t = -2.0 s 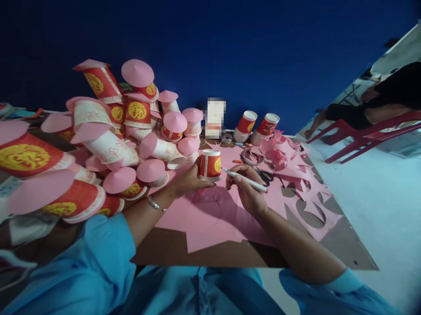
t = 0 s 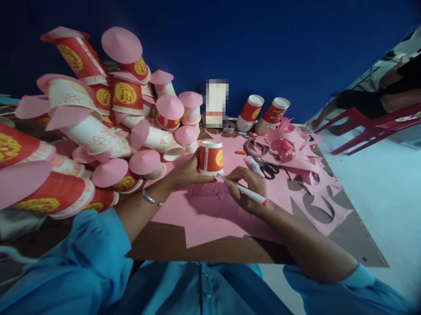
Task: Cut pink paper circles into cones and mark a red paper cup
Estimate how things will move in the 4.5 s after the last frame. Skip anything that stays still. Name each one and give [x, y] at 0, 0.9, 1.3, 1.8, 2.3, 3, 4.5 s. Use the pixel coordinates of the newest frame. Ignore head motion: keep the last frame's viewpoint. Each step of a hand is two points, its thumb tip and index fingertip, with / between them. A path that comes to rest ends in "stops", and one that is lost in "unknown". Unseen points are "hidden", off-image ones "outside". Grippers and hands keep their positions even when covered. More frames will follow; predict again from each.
white marker with red end: [245, 191] [244, 189] [245, 184] [246, 181] [241, 195] stops
left hand: [219, 180]/[216, 148] [220, 181]/[213, 145] [220, 181]/[212, 142] [218, 177]/[211, 139] [220, 178]/[212, 145] stops
right hand: [225, 181]/[226, 183] [225, 181]/[226, 181] [226, 178]/[224, 173] [228, 174]/[227, 171] [222, 184]/[222, 184] stops

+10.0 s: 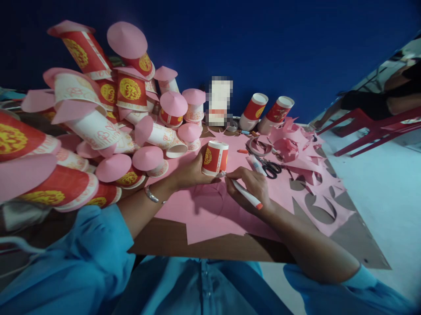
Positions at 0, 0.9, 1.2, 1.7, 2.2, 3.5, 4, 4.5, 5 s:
red paper cup with gold emblem: [215, 158] [215, 159] [215, 158] [215, 159] [215, 156] [228, 153] [225, 156] [228, 154] [228, 164]
white marker with red end: [245, 192] [243, 194] [243, 194] [243, 195] [254, 172] [254, 159] [250, 161] [253, 161] [245, 167]
right hand: [231, 176]/[228, 182] [227, 177]/[225, 182] [228, 177]/[225, 182] [228, 178]/[225, 183] [240, 163]/[235, 160] [223, 173]/[246, 142] [222, 177]/[241, 144] [225, 173]/[244, 144] [220, 178]/[237, 146]

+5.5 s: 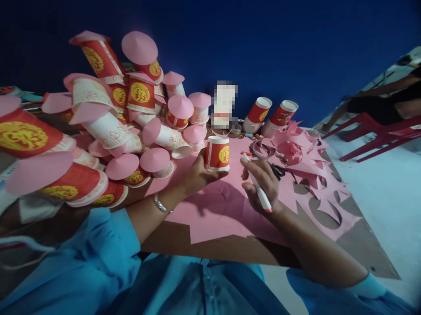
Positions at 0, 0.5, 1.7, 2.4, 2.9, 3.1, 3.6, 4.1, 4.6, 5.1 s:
red paper cup with gold emblem: [218, 153] [218, 156] [221, 159] stops
white marker with red end: [257, 186] [250, 192] [251, 193] stops
left hand: [234, 171]/[221, 150] [235, 177]/[217, 151] [234, 181]/[222, 154] [235, 179]/[222, 153] [234, 180]/[222, 153] stops
right hand: [241, 186]/[241, 160] [231, 183]/[232, 181] [234, 180]/[233, 180] [234, 182]/[235, 185] stops

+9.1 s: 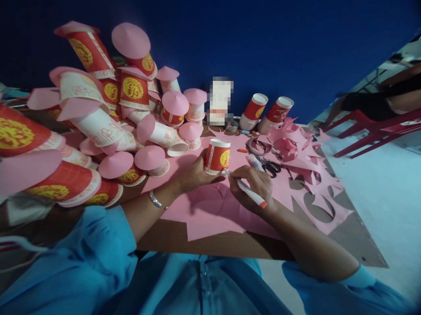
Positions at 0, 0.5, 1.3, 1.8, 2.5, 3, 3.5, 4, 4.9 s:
white marker with red end: [247, 190] [249, 190] [247, 192] [257, 182] [250, 181] [250, 193] stops
right hand: [232, 174]/[232, 181] [233, 174]/[232, 181] [231, 175]/[231, 183] [238, 172]/[241, 163] [233, 176]/[231, 166] [231, 180]/[231, 180] [232, 177]/[231, 179] [232, 180]/[232, 185] [233, 178]/[231, 181]

